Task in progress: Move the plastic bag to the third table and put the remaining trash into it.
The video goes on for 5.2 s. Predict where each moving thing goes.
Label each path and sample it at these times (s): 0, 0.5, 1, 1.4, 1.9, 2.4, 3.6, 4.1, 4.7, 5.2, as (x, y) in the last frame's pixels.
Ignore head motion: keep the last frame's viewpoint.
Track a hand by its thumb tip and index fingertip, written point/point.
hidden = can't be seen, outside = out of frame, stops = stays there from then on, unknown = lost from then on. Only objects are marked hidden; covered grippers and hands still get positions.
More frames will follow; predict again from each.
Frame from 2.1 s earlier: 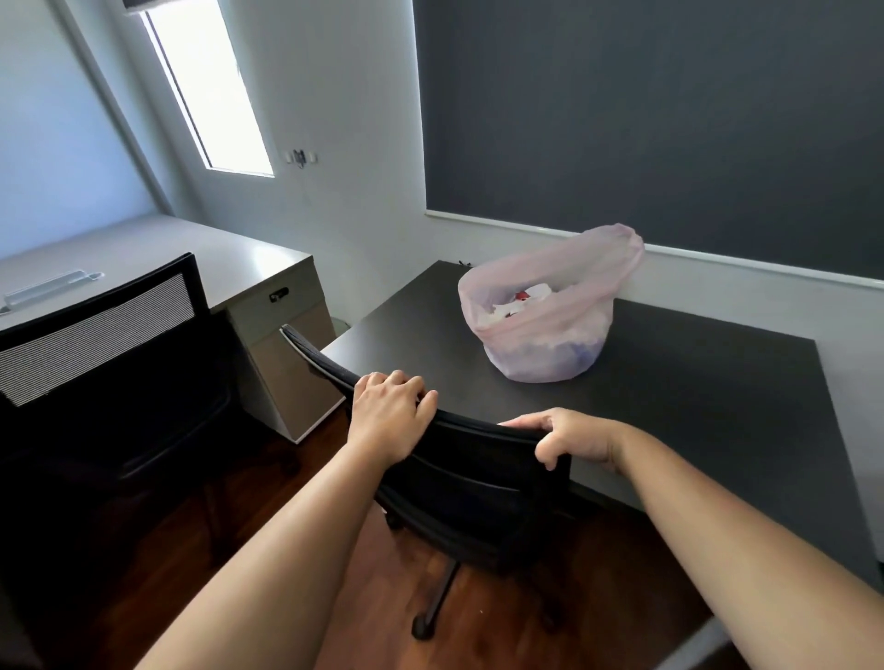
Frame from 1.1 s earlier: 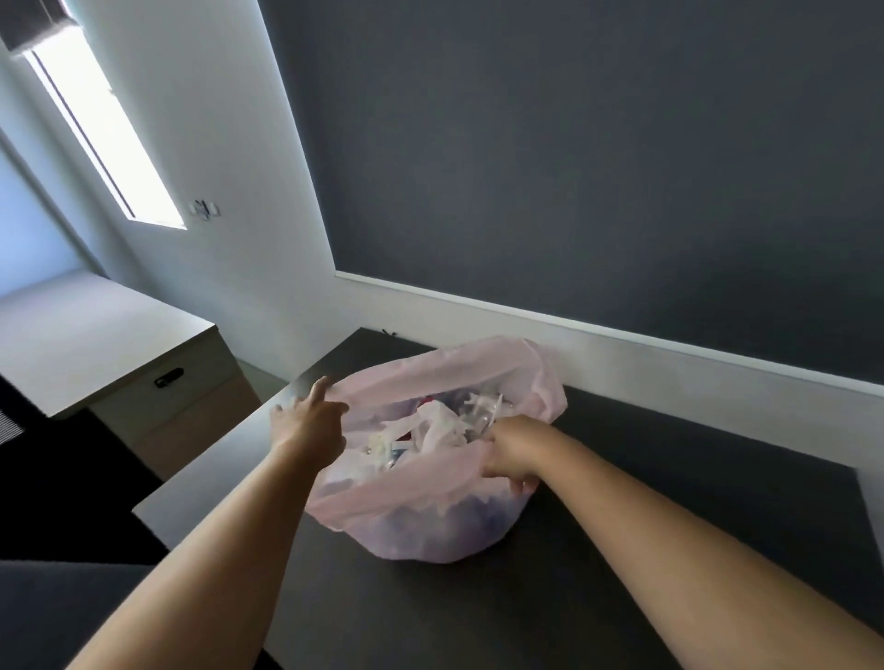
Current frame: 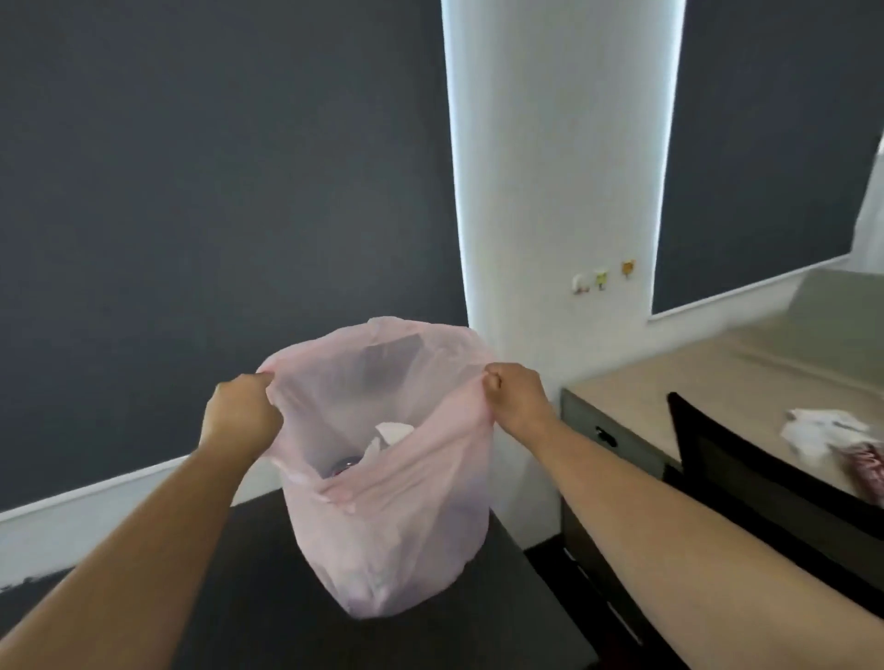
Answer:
pink plastic bag: (383, 463) (767, 311) outside outside outside outside outside outside outside outside
red Coca-Cola can: (867, 470) (867, 470) (867, 470) (867, 470) (867, 470) (867, 470) (877, 470) outside outside outside
left hand: (254, 407)/(272, 376) (614, 236)/(617, 190) outside outside outside outside outside outside outside outside
right hand: (496, 376)/(499, 397) outside outside outside outside outside outside outside outside outside

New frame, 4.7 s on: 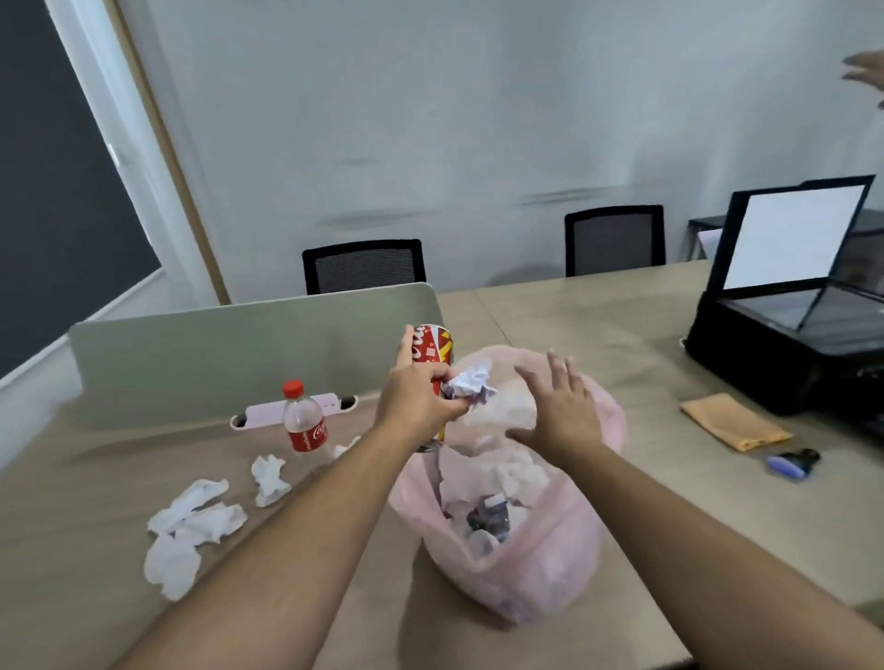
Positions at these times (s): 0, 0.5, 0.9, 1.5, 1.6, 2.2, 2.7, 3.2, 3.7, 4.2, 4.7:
pink plastic bag: (508, 490) (497, 482) (498, 483) (507, 467) stops
red Coca-Cola can: (431, 373) (519, 431) (541, 464) (520, 480) stops
bunch of white tissues: (189, 533) (189, 533) (189, 533) (189, 533) (189, 533) (195, 536) (209, 538) (204, 440) (489, 387) (481, 470) hidden
left hand: (471, 401)/(460, 391) (520, 471)/(536, 408) (552, 486)/(529, 432) (334, 427)/(340, 428) (249, 455)/(255, 450) (163, 596)/(158, 504) (166, 567)/(165, 569) (160, 446)/(168, 445) (452, 400)/(460, 408) (429, 406)/(436, 394) (295, 415)/(271, 385)
right hand: (511, 428)/(522, 366) (620, 417)/(598, 389) (619, 418)/(593, 391) (433, 424)/(422, 395) (373, 440)/(360, 416) (241, 527)/(252, 489) (254, 531)/(254, 534) (263, 410)/(247, 419) (533, 363)/(528, 359) (497, 398)/(491, 386) (346, 432)/(348, 410)

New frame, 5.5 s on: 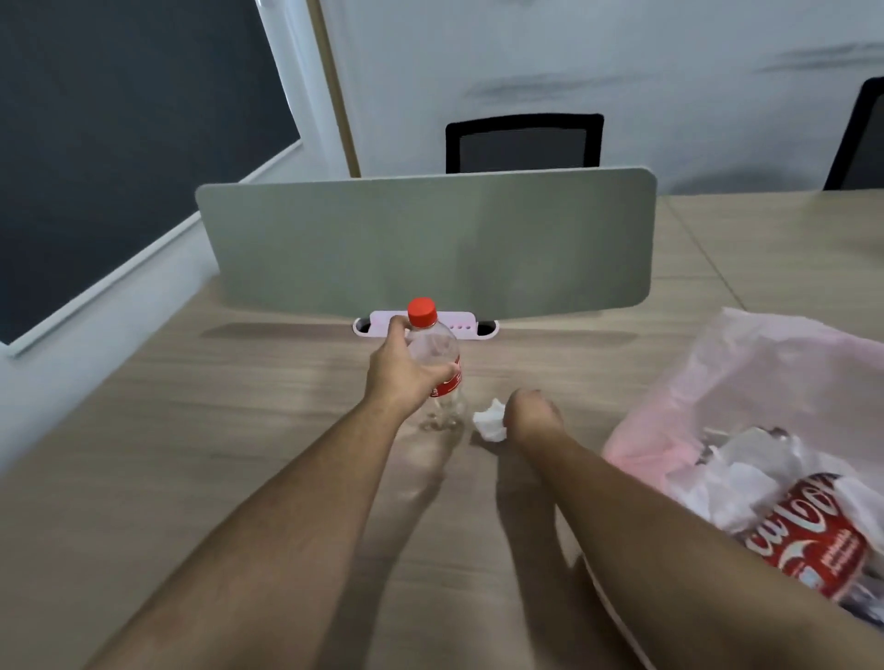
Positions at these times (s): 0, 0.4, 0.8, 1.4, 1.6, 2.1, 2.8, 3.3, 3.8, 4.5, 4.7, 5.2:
pink plastic bag: (760, 470) (760, 470) (760, 470) (751, 544) (761, 562) (746, 564) (394, 464) (364, 483) stops
plastic Coca-Cola bottle with red cap: (435, 363) (465, 225) (776, 363) (751, 511) (738, 543) (293, 478) stops
crumpled white tissue: (492, 421) (551, 224) (793, 404) (390, 434) stops
left hand: (455, 362)/(423, 325) (512, 216)/(447, 147) outside/(749, 293) (791, 576)/(790, 476) (724, 579)/(793, 524) (590, 511)/(592, 459) (236, 455)/(241, 398) (81, 618)/(80, 552) unknown
right hand: (509, 418)/(510, 411) (623, 224)/(586, 224) (883, 491)/(850, 426) outside outside outside (573, 406)/(545, 397) (470, 533)/(503, 459) outside unknown

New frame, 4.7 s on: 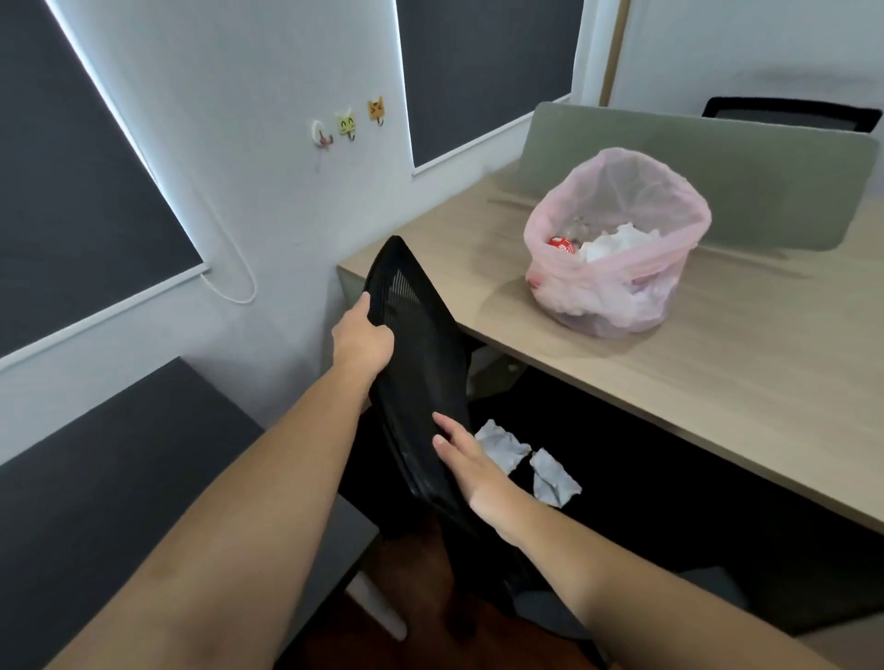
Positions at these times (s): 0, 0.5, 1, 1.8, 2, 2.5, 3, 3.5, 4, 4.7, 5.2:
black mesh office chair: (421, 380) (405, 416) (330, 443) (330, 443) (330, 443) (330, 443) (330, 443) (330, 443) (330, 443) (400, 344) (446, 412)
large white tissue: (501, 446) (501, 446) (501, 446) (488, 444) (487, 448) (496, 464) (499, 285) (597, 192) (576, 238) stops
small white tissue: hidden (514, 533) (514, 533) (508, 492) hidden hidden hidden hidden hidden hidden hidden
white tissue: (554, 479) (554, 479) (554, 479) (547, 466) (547, 471) (553, 482) (572, 233) (626, 240) stops
left hand: (375, 328)/(362, 291) (419, 362)/(419, 333) (518, 489)/(504, 467) (494, 492)/(488, 469) (497, 483)/(492, 448) (485, 479)/(491, 476) (483, 283)/(489, 283) (583, 191)/(596, 186) (586, 200)/(591, 193) (299, 364)/(371, 327) (400, 408)/(415, 365)
right hand: (426, 433)/(425, 413) (470, 473)/(467, 483) (580, 479)/(577, 479) (569, 492)/(569, 491) (570, 496)/(567, 487) (553, 485)/(549, 482) (586, 227)/(582, 223) (647, 235)/(637, 232) (647, 235)/(638, 230) (329, 423)/(367, 358) (439, 519)/(421, 410)

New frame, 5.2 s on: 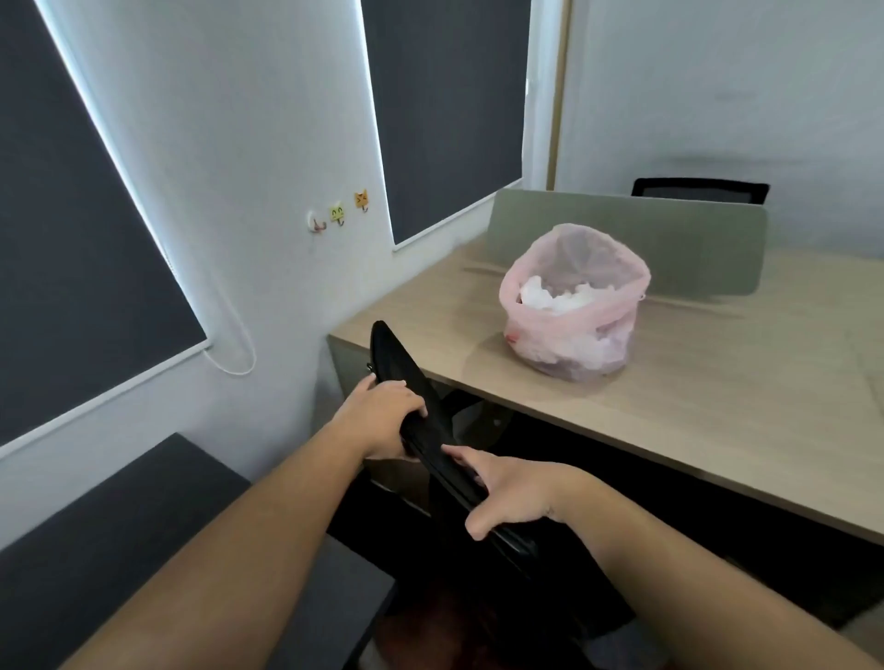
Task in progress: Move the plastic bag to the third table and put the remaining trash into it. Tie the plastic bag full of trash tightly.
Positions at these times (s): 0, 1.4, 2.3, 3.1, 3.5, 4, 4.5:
pink plastic bag: (573, 303) (573, 303) (574, 293) (573, 235) (434, 216) (182, 371) (145, 483)
black mesh office chair: (449, 463) (545, 467) (485, 413) stops
left hand: (419, 450)/(428, 412) (570, 397)/(557, 382) (532, 293)/(527, 280) (502, 222)/(515, 203) (324, 217)/(319, 171) outside outside
right hand: (471, 537)/(441, 448) (623, 406)/(629, 402) (618, 273)/(618, 270) (650, 204)/(632, 188) (498, 172)/(477, 147) (277, 251)/(233, 225) (237, 373)/(196, 367)

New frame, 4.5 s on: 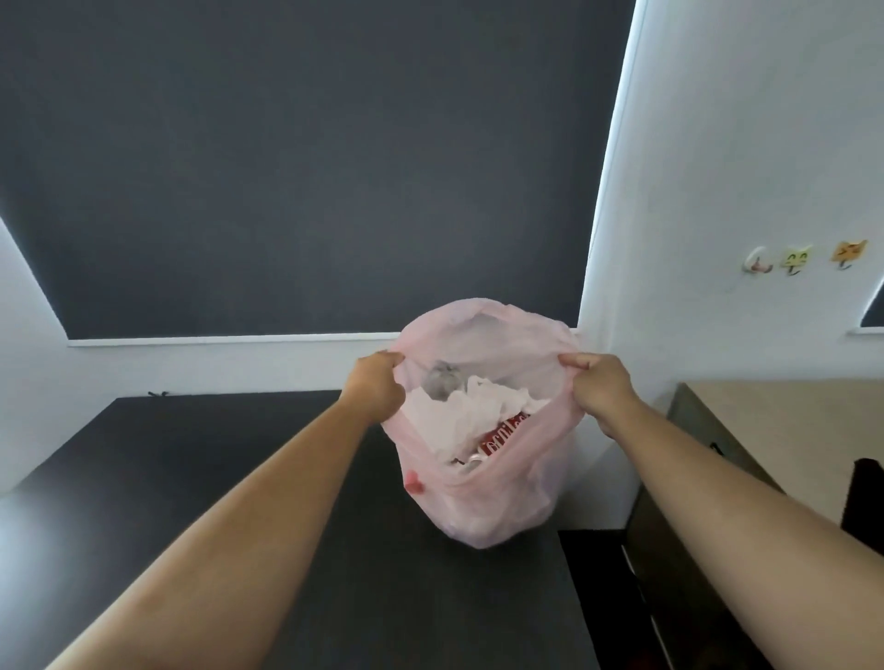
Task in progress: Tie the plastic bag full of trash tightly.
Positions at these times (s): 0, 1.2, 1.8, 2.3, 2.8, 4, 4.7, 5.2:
pink plastic bag: (483, 421) (472, 448) (463, 457) (468, 429) (459, 442) (457, 434) (465, 446) (451, 448)
left hand: (388, 383)/(399, 352) (274, 372)/(294, 370) (266, 380)/(278, 386) (256, 331)/(266, 332) (258, 375)/(279, 376) (400, 345)/(401, 358) (415, 359)/(406, 368) (432, 345)/(438, 363)
right hand: (593, 384)/(563, 357) (636, 359)/(635, 346) (614, 352)/(614, 349) (613, 318)/(596, 305) (463, 356)/(462, 291) (443, 394)/(434, 399) (499, 333)/(485, 355) (485, 364)/(461, 362)

